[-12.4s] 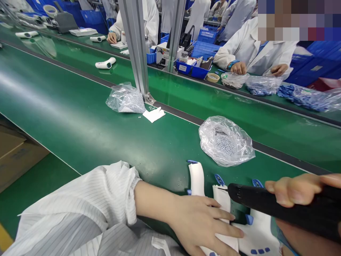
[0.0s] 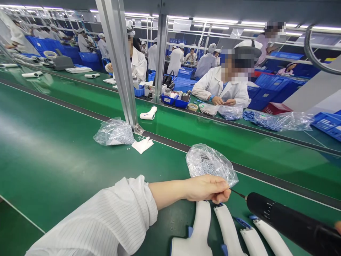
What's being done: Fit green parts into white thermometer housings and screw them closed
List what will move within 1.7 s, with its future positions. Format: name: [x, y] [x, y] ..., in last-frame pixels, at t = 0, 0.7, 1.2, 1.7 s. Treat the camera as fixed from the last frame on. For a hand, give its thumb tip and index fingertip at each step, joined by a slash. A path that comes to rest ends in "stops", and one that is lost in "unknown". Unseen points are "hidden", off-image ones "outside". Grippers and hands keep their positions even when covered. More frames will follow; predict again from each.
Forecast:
black electric screwdriver: hidden hidden [232, 199] [222, 196]
white thermometer housing: [198, 238] [198, 238] [203, 241] [204, 249]
left hand: [233, 179]/[224, 195] [207, 205]/[212, 198] outside outside

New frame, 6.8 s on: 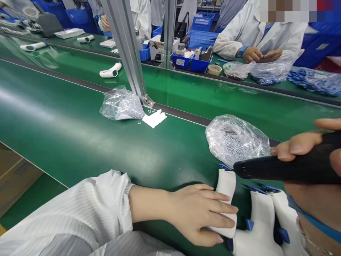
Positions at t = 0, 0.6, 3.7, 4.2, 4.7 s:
white thermometer housing: [224, 206] [227, 206] [239, 154] [261, 186] [270, 213]
left hand: [224, 245]/[232, 229] [217, 238]/[233, 227] [248, 85]/[243, 95] [321, 117]/[285, 119] [322, 143]/[297, 144]

